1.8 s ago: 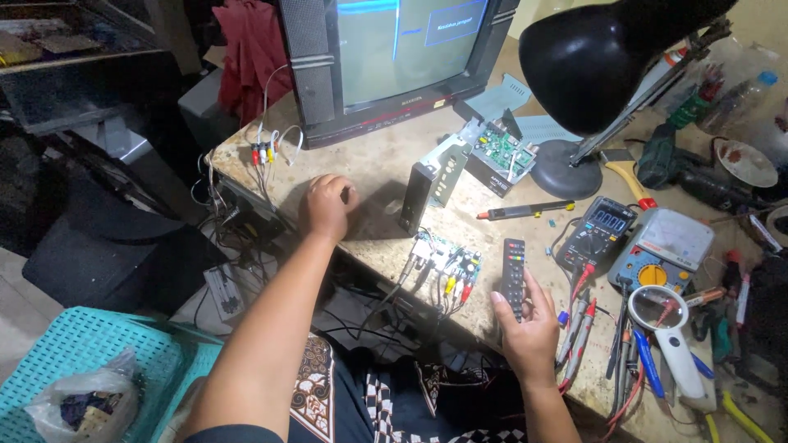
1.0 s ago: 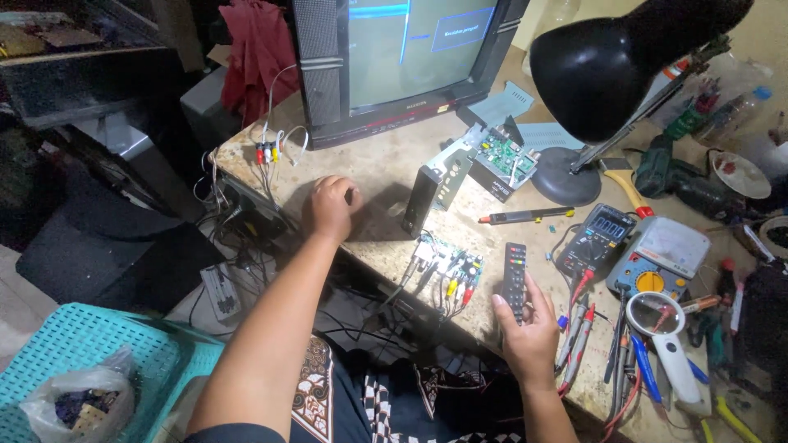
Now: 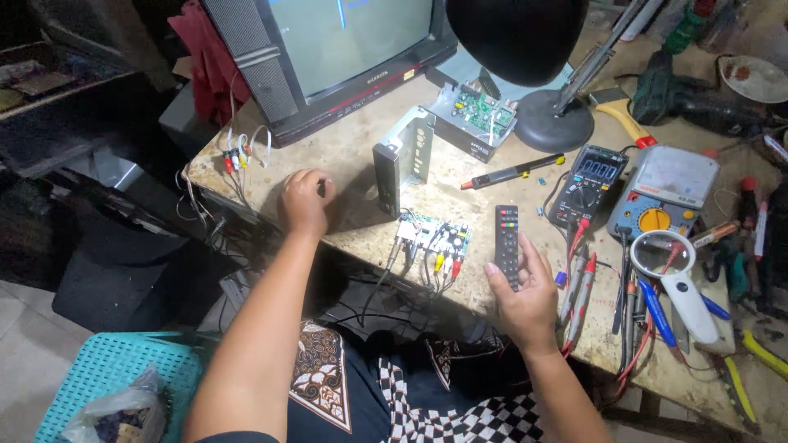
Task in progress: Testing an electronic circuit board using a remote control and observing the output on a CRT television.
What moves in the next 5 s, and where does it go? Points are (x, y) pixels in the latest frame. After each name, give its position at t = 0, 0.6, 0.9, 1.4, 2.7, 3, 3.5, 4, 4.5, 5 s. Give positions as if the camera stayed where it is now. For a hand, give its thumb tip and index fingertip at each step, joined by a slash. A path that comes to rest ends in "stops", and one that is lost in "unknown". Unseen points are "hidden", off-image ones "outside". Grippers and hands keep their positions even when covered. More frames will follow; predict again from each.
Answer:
black remote control: (507, 251) (494, 254) (493, 254) (500, 255) (400, 353) (403, 354) (408, 365) (408, 369) (404, 365) (404, 354)
right hand: (489, 267)/(521, 233) (475, 270)/(504, 237) (476, 270)/(504, 237) (480, 270)/(511, 237) (415, 331)/(383, 344) (419, 333)/(385, 341) (412, 354)/(389, 350) (414, 354)/(395, 357) (408, 351)/(390, 354) (409, 348)/(393, 339)

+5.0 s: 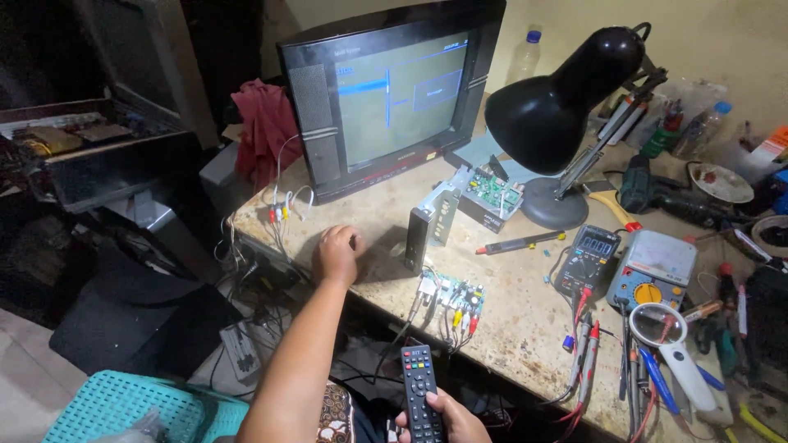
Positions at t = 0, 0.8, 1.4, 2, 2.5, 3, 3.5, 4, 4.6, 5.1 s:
black remote control: (424, 400) (432, 402) (428, 408) (435, 411) (432, 411) (417, 413) (405, 414) (418, 412) (431, 412) (516, 345)
right hand: (430, 393)/(412, 385) (429, 392)/(423, 394) (427, 392)/(409, 406) (432, 392)/(411, 412) (433, 392)/(408, 411) (412, 400)/(395, 414) (394, 403)/(390, 415) (409, 402)/(401, 412) (426, 402)/(410, 412) (509, 340)/(496, 328)

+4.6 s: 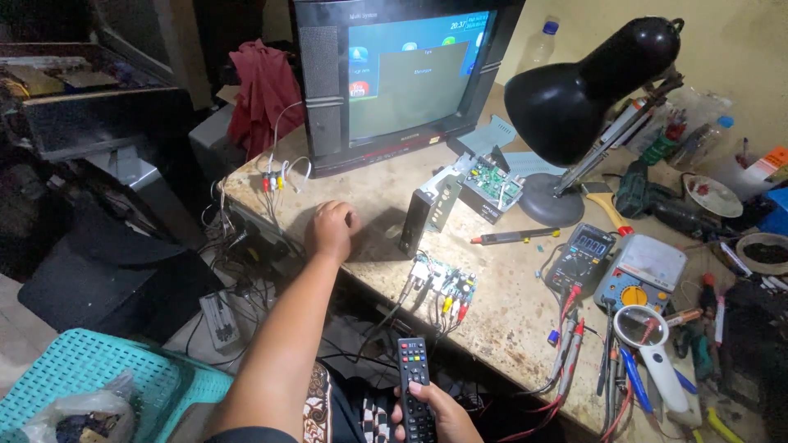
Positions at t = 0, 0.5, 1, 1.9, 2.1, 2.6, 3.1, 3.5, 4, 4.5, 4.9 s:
black remote control: (416, 394) (506, 335) (521, 322) stops
right hand: (412, 384)/(395, 392) (501, 330)/(487, 317) (519, 315)/(511, 304) stops

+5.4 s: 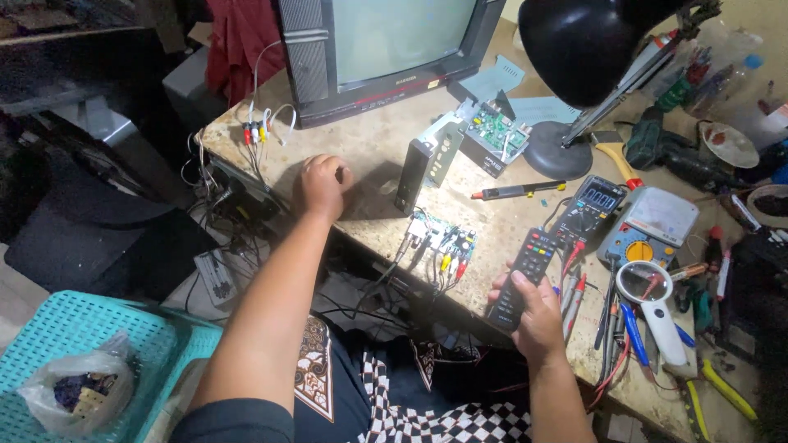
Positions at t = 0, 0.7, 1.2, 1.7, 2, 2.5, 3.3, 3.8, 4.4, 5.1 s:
black remote control: (521, 279) (520, 280) (518, 281) (521, 282) (520, 284) (520, 285) (517, 284) (439, 345) (416, 354) (422, 359)
right hand: (515, 275)/(511, 262) (515, 274)/(510, 264) (527, 271)/(508, 264) (530, 271)/(508, 265) (532, 273)/(508, 269) (529, 274)/(505, 273) (527, 272)/(505, 272) (456, 323)/(418, 332) (422, 343)/(402, 338) (425, 343)/(409, 343)

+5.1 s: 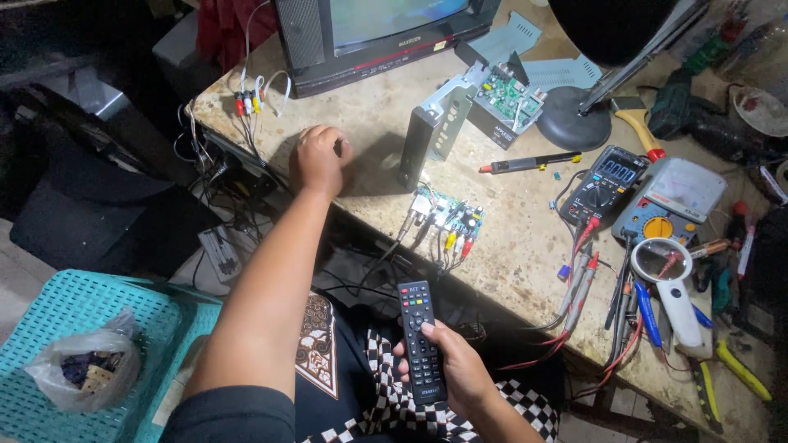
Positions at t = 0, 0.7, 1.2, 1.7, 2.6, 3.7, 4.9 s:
black remote control: (422, 342) (427, 346) (435, 345) (505, 277) (517, 261) stops
right hand: (425, 326)/(409, 326) (427, 323)/(406, 334) (435, 322)/(415, 334) (508, 261)/(484, 261) (518, 246)/(497, 241) stops

